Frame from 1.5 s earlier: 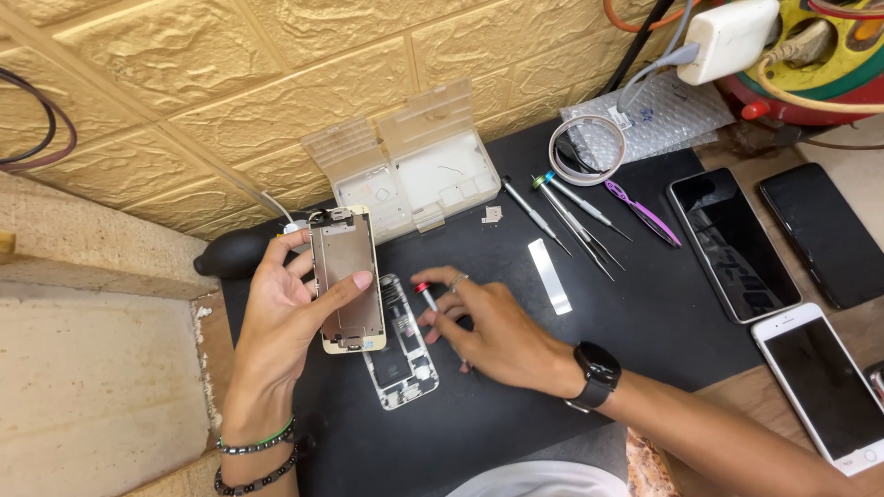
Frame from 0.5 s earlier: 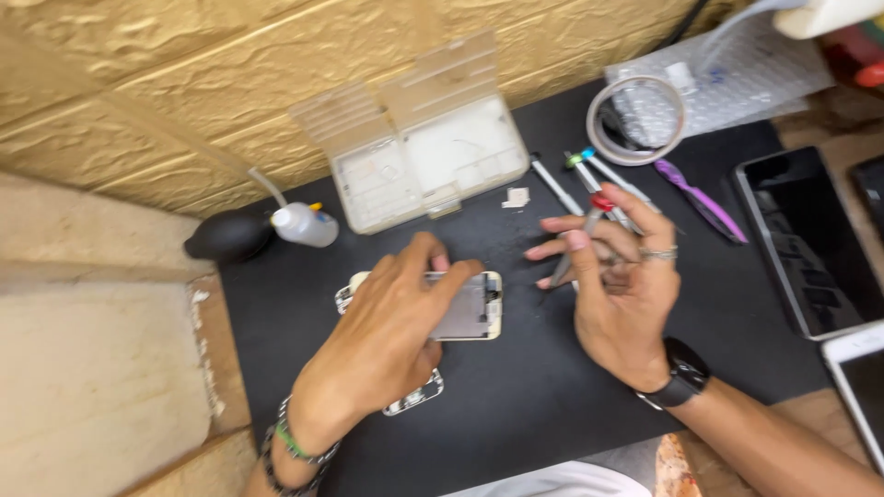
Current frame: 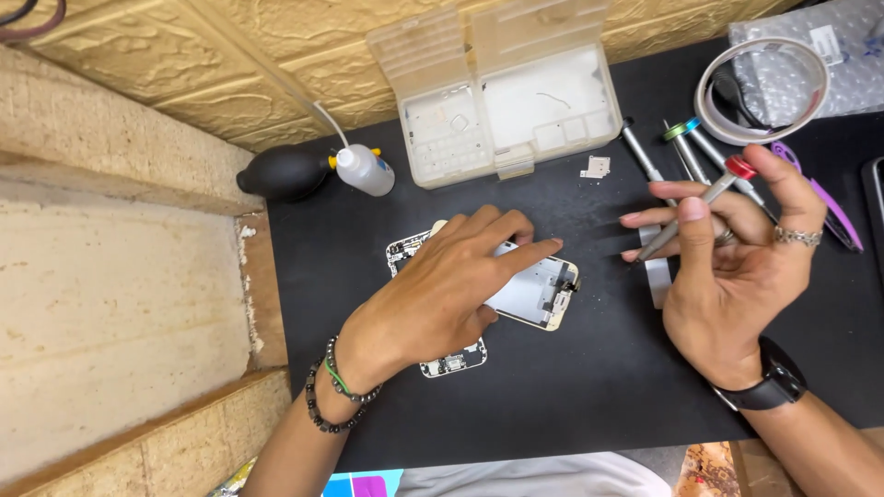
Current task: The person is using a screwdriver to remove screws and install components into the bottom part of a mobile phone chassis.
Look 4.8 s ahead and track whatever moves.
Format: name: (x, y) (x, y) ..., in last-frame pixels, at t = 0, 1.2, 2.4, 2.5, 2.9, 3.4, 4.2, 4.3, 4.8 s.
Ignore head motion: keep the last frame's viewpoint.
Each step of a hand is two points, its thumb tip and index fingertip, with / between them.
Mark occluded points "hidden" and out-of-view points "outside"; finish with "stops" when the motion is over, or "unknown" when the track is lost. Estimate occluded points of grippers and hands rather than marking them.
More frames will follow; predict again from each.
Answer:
phone screen assembly with metal backplate: (503, 276) (523, 289) (546, 290) (547, 298) (549, 304) (554, 312) (540, 299) stops
left hand: (481, 303)/(556, 248) (486, 308)/(576, 256) (580, 307)/(527, 261) (580, 305)/(517, 239) (590, 301)/(514, 245) (593, 298)/(507, 235) (531, 241)/(518, 208) (528, 239)/(519, 215) (526, 227)/(510, 223)
right hand: (696, 200)/(754, 151) (700, 198)/(761, 156) (701, 190)/(760, 152) (701, 191)/(756, 154) (704, 191)/(757, 151) (704, 193)/(762, 150) (693, 204)/(751, 154) (689, 205)/(747, 157) (679, 214)/(736, 186)

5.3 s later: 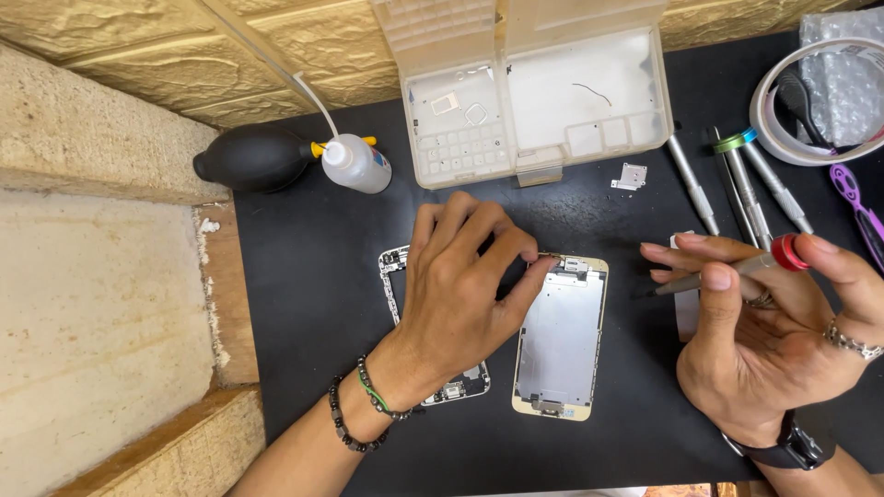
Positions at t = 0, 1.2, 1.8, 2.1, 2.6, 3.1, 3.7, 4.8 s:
red-capped precision screwdriver: (721, 273) (712, 278) (712, 278) (713, 277) (712, 278) (716, 273) (719, 259) (655, 275)
left hand: (552, 251)/(525, 262) (545, 259)/(545, 247) (526, 240)/(529, 268) (506, 260)/(541, 280) (510, 256)/(539, 263) (515, 258)/(541, 266) (524, 257)/(551, 265) (521, 269)/(562, 265)
right hand: (727, 255)/(803, 242) (687, 274)/(774, 260) (688, 273)/(774, 266) (686, 272)/(769, 258) (683, 275)/(771, 261) (692, 270)/(798, 264) (681, 264)/(812, 238) (620, 286)/(724, 284)

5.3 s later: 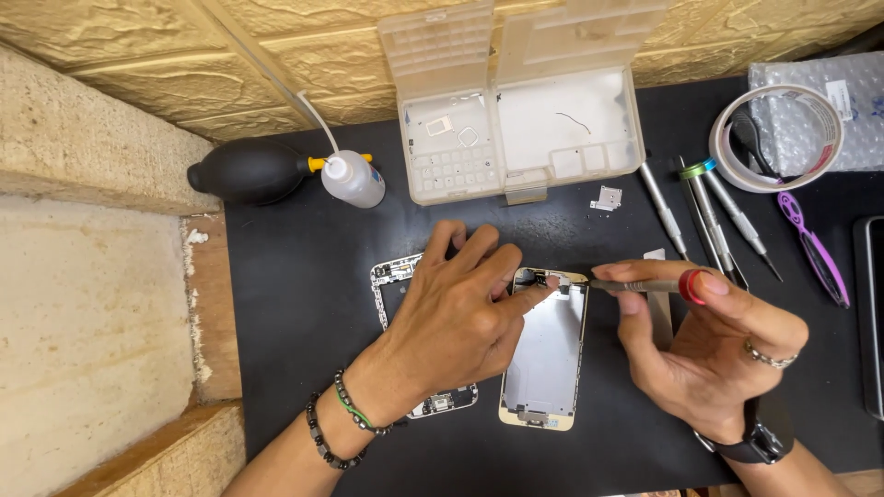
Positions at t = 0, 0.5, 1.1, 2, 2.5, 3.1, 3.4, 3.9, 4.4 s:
red-capped precision screwdriver: (641, 286) (640, 291) (648, 287) (648, 284) (670, 276) (685, 248) (689, 246) (700, 247) (684, 267)
left hand: (511, 285)/(555, 281) (506, 289)/(551, 287) (510, 289)/(549, 287) (508, 294)/(550, 290) (510, 290)/(549, 288) (542, 344)/(571, 310) (584, 365)/(595, 285) (586, 361)/(595, 285) (534, 329)/(561, 300)
right hand: (628, 287)/(709, 266) (601, 297)/(709, 306) (617, 296)/(714, 292) (618, 285)/(719, 286) (636, 278)/(714, 256) (657, 251)/(773, 212) (658, 251)/(776, 212) (670, 246)/(794, 215) (646, 271)/(753, 248)

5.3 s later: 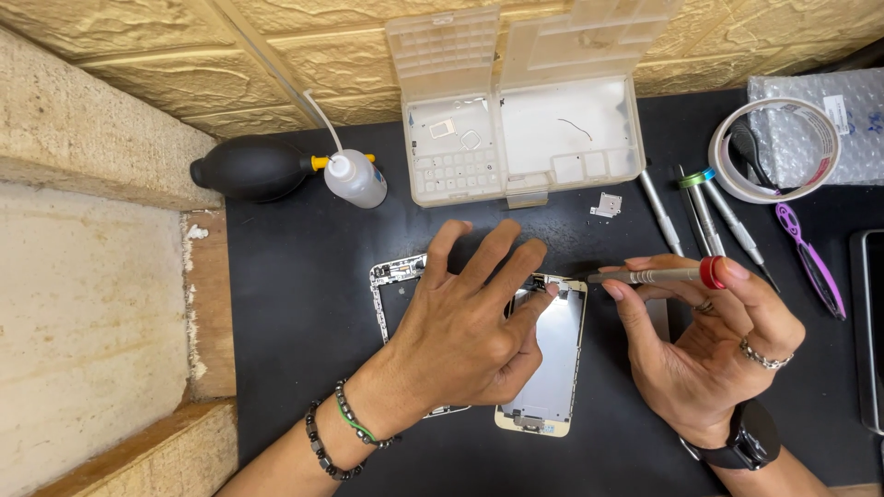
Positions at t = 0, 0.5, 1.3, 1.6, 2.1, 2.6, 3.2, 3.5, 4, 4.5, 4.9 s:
red-capped precision screwdriver: (646, 277) (623, 291) (639, 278) (635, 284) (637, 280) (641, 278) (649, 272) (644, 272) (641, 283) stops
left hand: (521, 316)/(541, 293) (519, 314)/(540, 290) (512, 313)/(531, 295) (509, 317)/(529, 295) (505, 302)/(525, 296) (511, 300)/(533, 292) (508, 299)/(530, 293) (512, 298)/(536, 289) stops
right hand: (616, 282)/(715, 266) (595, 293)/(680, 296) (612, 280)/(690, 262) (604, 284)/(703, 286) (618, 283)/(705, 284) (615, 279)/(690, 259) (618, 278)/(724, 259) (615, 278)/(719, 263) (623, 281)/(699, 274) (600, 286)/(705, 297) (608, 277)/(685, 266)

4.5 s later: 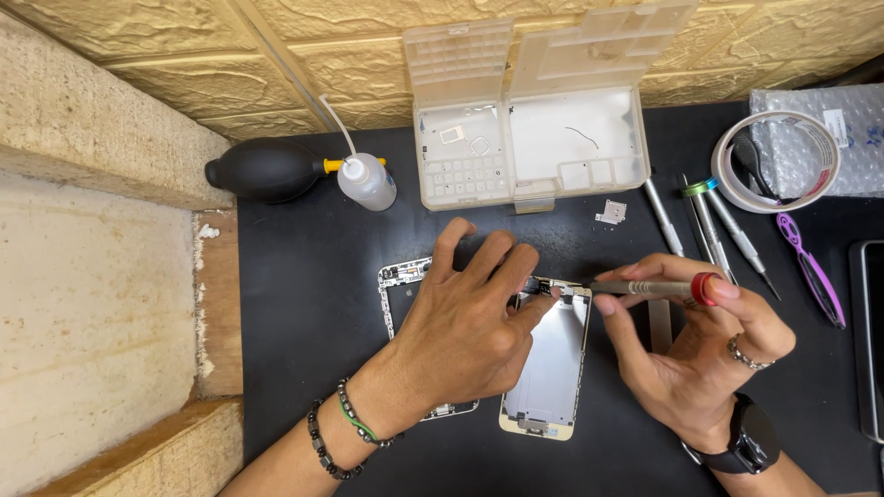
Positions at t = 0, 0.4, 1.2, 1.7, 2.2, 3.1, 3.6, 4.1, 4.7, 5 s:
red-capped precision screwdriver: (641, 287) (645, 283) (672, 268) (700, 252) (700, 249) (697, 250) (724, 251) (665, 278) (634, 279) (630, 280)
left hand: (524, 298)/(538, 298) (525, 297)/(539, 296) (521, 301)/(538, 296) (549, 352)/(585, 294) (588, 361)/(595, 280) (593, 361)/(605, 287) (591, 353)/(596, 278) (572, 337)/(549, 301) (569, 332)/(542, 300) (569, 331)/(540, 303)
right hand: (606, 289)/(709, 299) (613, 280)/(690, 270) (637, 278)/(753, 258) (668, 259)/(796, 222) (665, 255)/(780, 213) (662, 254)/(786, 212) (689, 249)/(834, 228) (625, 284)/(738, 266) (603, 287)/(705, 276) (597, 287)/(701, 278)

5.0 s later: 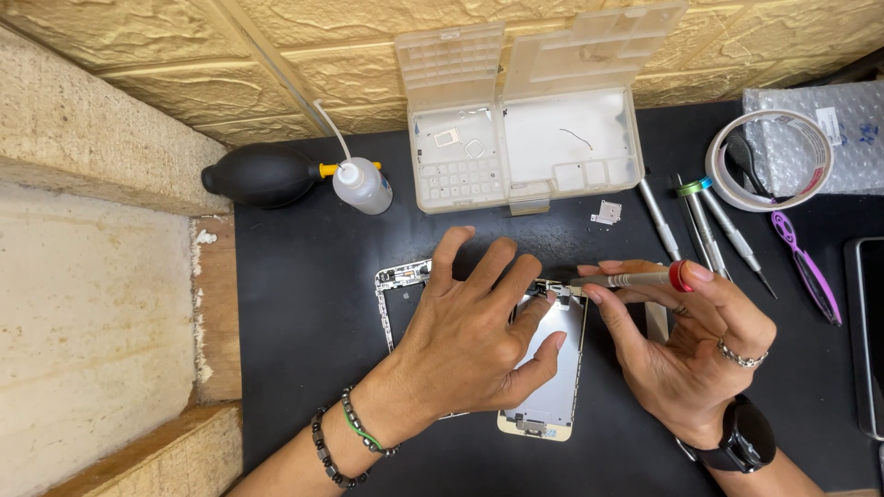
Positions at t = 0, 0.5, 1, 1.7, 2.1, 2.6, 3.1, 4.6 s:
red-capped precision screwdriver: (623, 279) (609, 282) (600, 289) (600, 285) (607, 281) (610, 279) (614, 274) (673, 232)
right hand: (591, 287)/(692, 277) (579, 300)/(652, 280) (573, 298)/(647, 292) (568, 296)/(661, 289) (580, 290)/(666, 274) (590, 292)/(665, 276) (590, 281)/(671, 261) (637, 249)/(748, 200)

